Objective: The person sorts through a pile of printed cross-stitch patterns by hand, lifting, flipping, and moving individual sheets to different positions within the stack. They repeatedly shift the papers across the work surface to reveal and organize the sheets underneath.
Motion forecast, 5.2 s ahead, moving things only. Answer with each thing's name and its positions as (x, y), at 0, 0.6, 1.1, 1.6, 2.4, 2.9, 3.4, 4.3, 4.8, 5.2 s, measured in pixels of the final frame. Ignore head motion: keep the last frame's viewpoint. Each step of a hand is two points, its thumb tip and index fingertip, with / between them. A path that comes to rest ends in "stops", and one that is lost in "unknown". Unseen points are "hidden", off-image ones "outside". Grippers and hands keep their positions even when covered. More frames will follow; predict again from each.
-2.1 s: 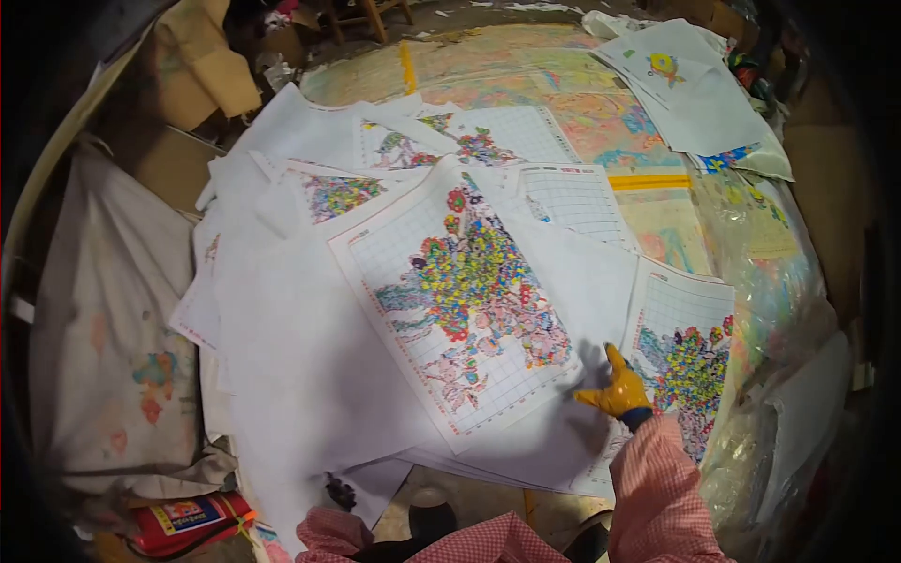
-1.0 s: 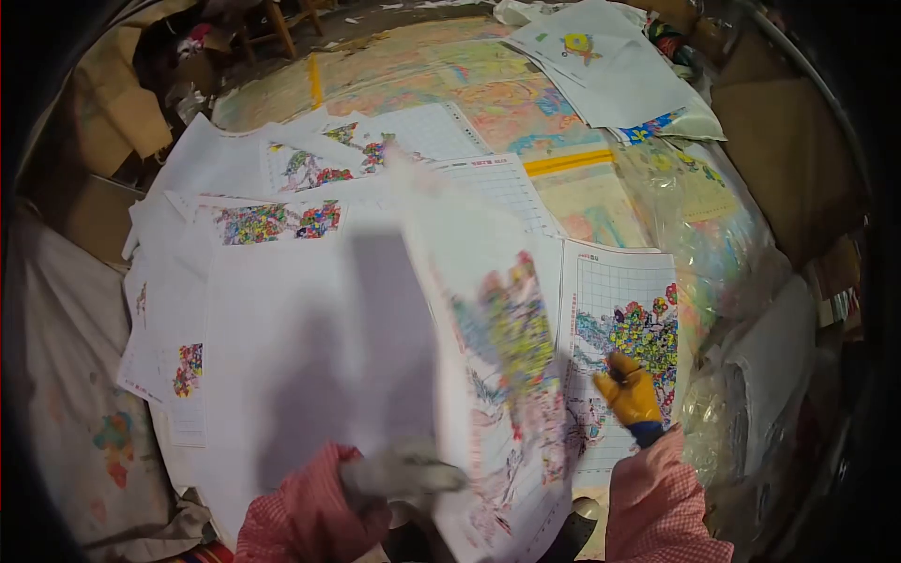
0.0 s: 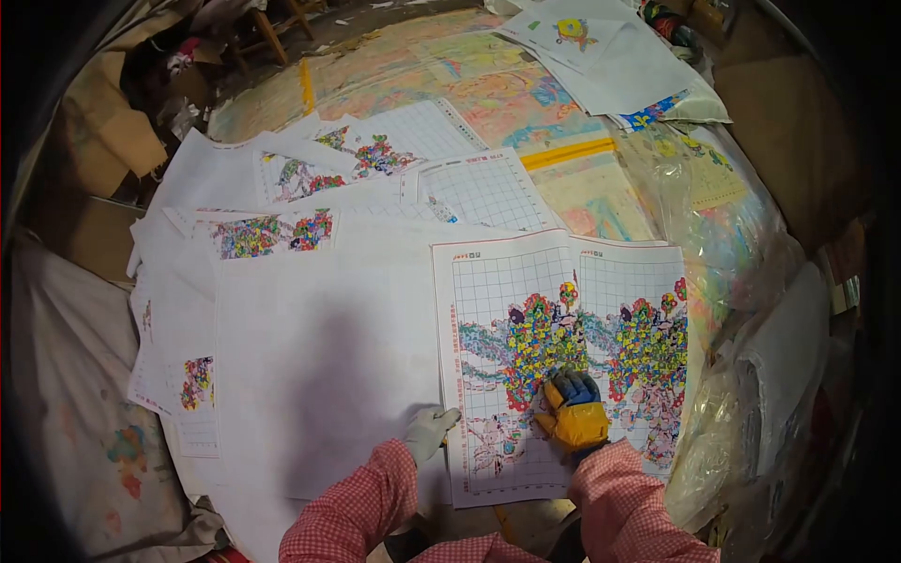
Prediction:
floral cross-stitch pattern sheet: (415, 366) (425, 349) (454, 382) (406, 399) (453, 368) (673, 329) stops
floral cross-stitch pattern sheet: (296, 231) (296, 231) (296, 231) (296, 231) (296, 231) (282, 274) (182, 324) (412, 272) (639, 255) (413, 175)
left hand: (457, 412)/(453, 427) (446, 410)/(442, 426) (424, 415)/(425, 419) (327, 499)/(331, 500) (340, 473)/(341, 486) (287, 392)/(288, 389) (28, 346)/(37, 340) unknown
right hand: (541, 418)/(548, 384) (545, 290)/(559, 258) (586, 507)/(580, 483) (576, 428)/(590, 419) (684, 414)/(702, 410) (541, 499)/(549, 452) (537, 508)/(542, 457) (692, 274)/(691, 252) unknown

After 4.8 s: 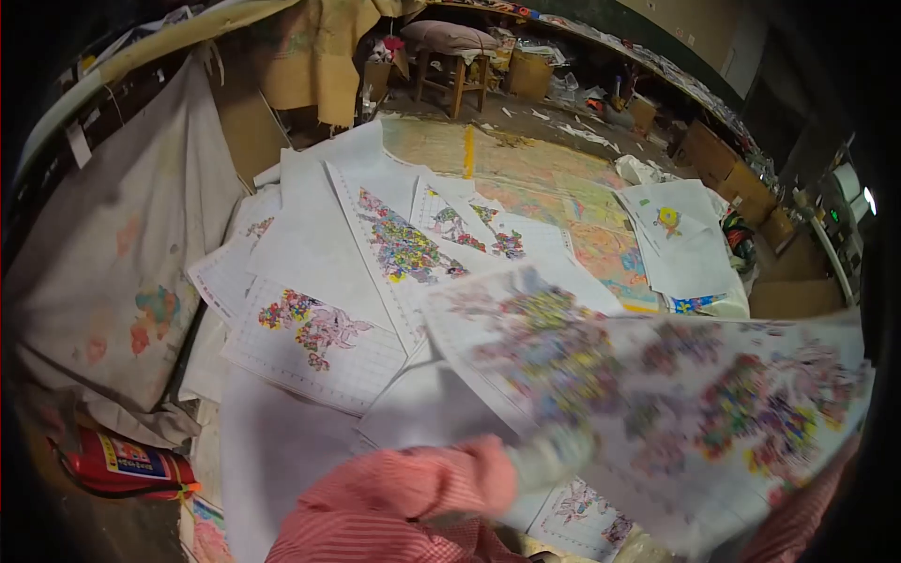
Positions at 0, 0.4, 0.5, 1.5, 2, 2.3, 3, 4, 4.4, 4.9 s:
floral cross-stitch pattern sheet: (648, 387) (542, 276) (469, 306) (499, 383) (466, 397) (478, 414) (434, 387) (438, 405) stops
left hand: (577, 437)/(571, 434) (427, 271)/(440, 283) (380, 275)/(392, 271) (408, 435)/(409, 432) (320, 415)/(311, 411) (312, 428)/(315, 437) (457, 405)/(467, 413) (481, 396)/(464, 408) (479, 398)/(463, 406) (333, 467)/(338, 485)
right hand: (841, 378)/(842, 367) (752, 370)/(741, 360) (636, 413)/(620, 412) (581, 499)/(594, 484) (625, 491)/(631, 488) (627, 527)/(628, 531) (469, 514)/(475, 500) (563, 368)/(580, 351) (521, 507)/(545, 492) (547, 460)/(559, 457)

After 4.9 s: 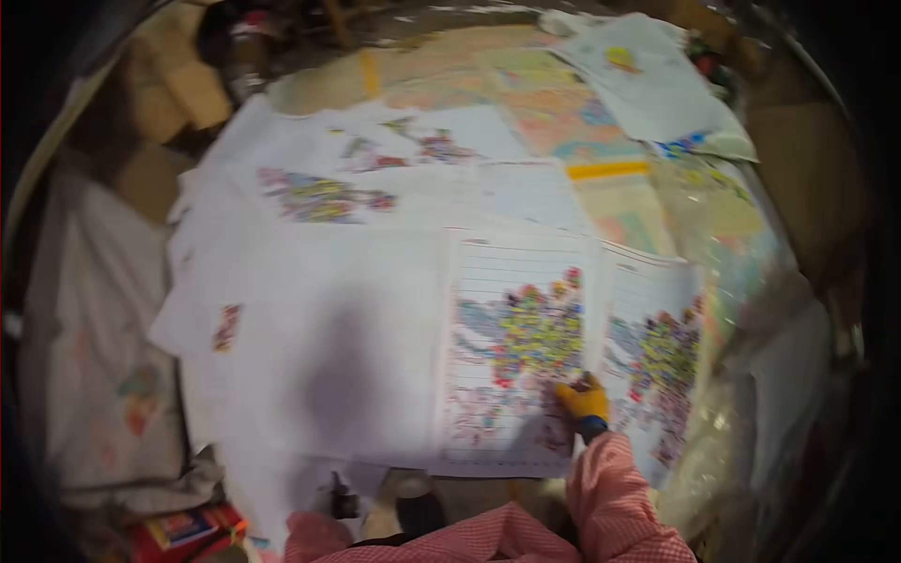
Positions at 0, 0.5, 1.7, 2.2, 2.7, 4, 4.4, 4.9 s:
floral cross-stitch pattern sheet: (422, 352) (503, 337) (658, 348) stops
floral cross-stitch pattern sheet: (321, 197) (321, 197) (324, 221) (240, 221) (311, 301) (476, 370) (433, 360) (443, 353)
left hand: (333, 464)/(346, 480) (401, 440)/(404, 450) (330, 283)/(327, 266) (58, 174)/(71, 175) (51, 169)/(70, 169) (520, 465)/(519, 436) (467, 366)/(489, 378) (461, 348)/(468, 356)
right hand: (560, 386)/(576, 377) (666, 401)/(674, 408) (523, 419)/(548, 358) (503, 389)/(529, 327) (525, 398)/(546, 346) (723, 442)/(732, 430) (490, 512)/(494, 497) (432, 534)/(438, 532)

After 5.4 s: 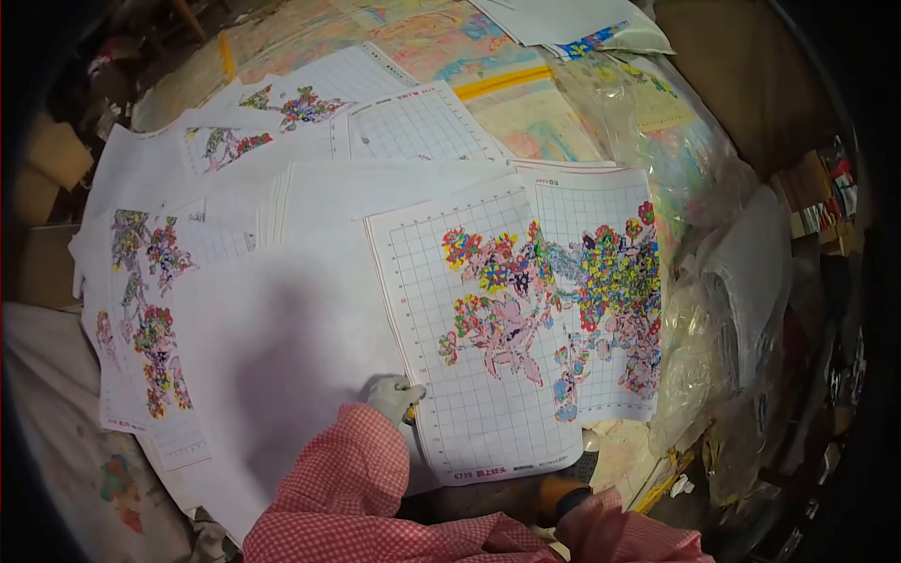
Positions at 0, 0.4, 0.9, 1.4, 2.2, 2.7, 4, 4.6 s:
floral cross-stitch pattern sheet: (373, 352) (377, 354) (391, 350) (383, 354) (412, 352) (450, 298) (487, 283) (474, 267)
floral cross-stitch pattern sheet: (155, 289) (155, 289) (155, 289) (155, 289) (155, 289) (155, 289) (155, 289) (191, 336)
stack of folded pattern sheets: hidden hidden hidden hidden hidden hidden (466, 318) (425, 387)
left hand: (424, 391)/(413, 396) (434, 394)/(425, 401) (441, 384)/(436, 397) (433, 385)/(426, 391) (333, 494)/(316, 494) (391, 427)/(387, 431) (437, 400)/(441, 392) (269, 425)/(284, 425)
right hand: (512, 507)/(509, 494) (503, 353)/(505, 324) (525, 246)/(533, 220) (520, 266)/(533, 229) (554, 345)/(564, 323) (650, 320)/(666, 305) (688, 291)/(694, 278) (659, 345)/(680, 311)

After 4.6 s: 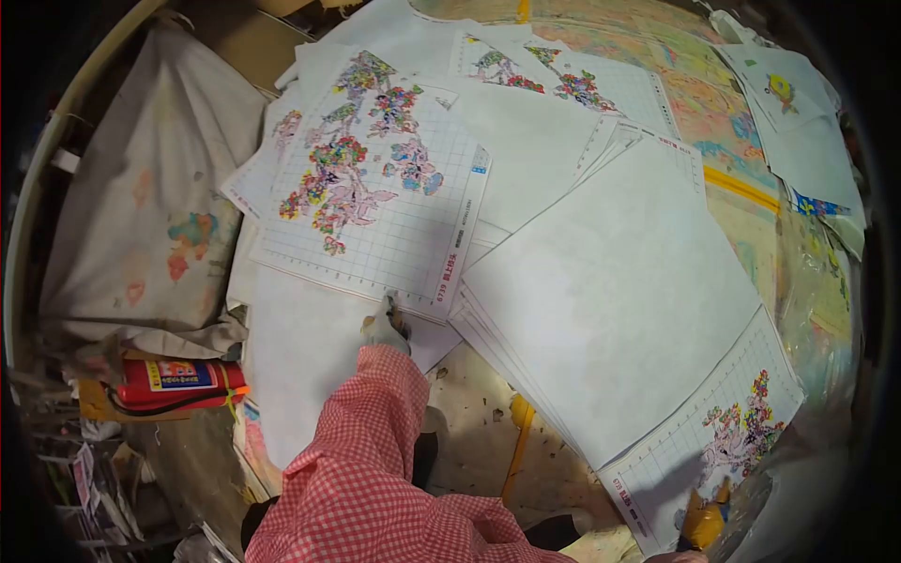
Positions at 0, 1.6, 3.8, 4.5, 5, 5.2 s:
floral cross-stitch pattern sheet: (373, 183) (825, 209) (612, 311) (622, 341) (638, 342) (623, 329)
left hand: (377, 296)/(388, 306) (739, 237)/(730, 232) (402, 313)/(404, 293) (673, 425)/(690, 398) (698, 448)/(703, 427) (680, 377)/(684, 395)

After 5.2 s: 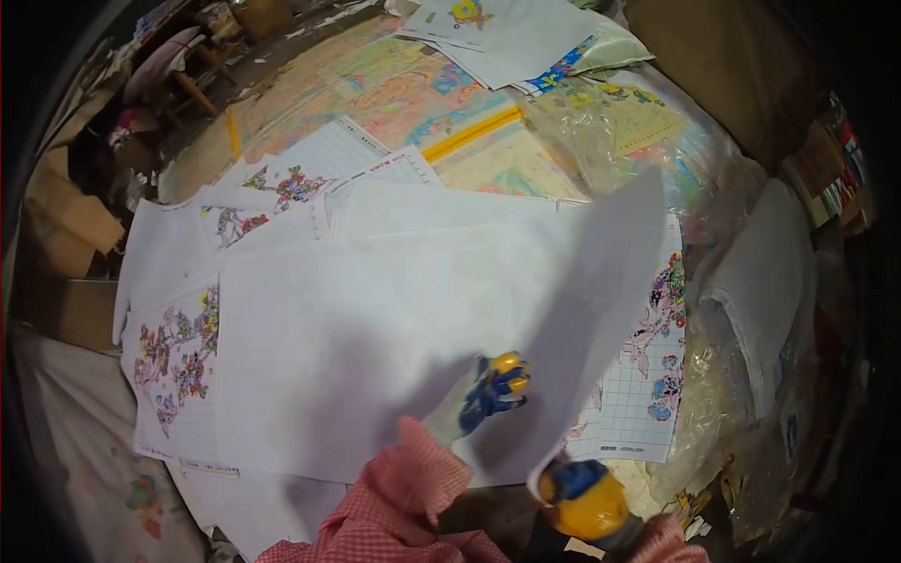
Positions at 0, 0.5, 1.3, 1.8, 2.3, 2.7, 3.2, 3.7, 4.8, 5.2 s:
floral cross-stitch pattern sheet: (429, 352) (387, 359) (393, 371) (388, 362) (393, 364) (489, 321) (464, 305) stops
floral cross-stitch pattern sheet: (175, 366) (175, 366) (175, 366) (175, 366) (175, 366) (175, 366) (175, 366) (181, 382) (264, 404) (230, 483)
left hand: (484, 355)/(518, 355) (419, 386)/(415, 397) (412, 386)/(398, 393) (404, 397)/(392, 403) (333, 465)/(337, 459) (429, 429)/(434, 433) (355, 434)/(351, 430) (225, 458)/(232, 460) (265, 489)/(276, 488) (129, 517)/(132, 493)
right hand: (548, 504)/(554, 486) (497, 434)/(487, 390) (504, 273)/(523, 241) (572, 491)/(566, 472) (550, 427)/(553, 421) (667, 396)/(684, 395) (595, 391)/(598, 331) (488, 453)/(468, 403) (393, 460)/(368, 434) (317, 460)/(289, 435)

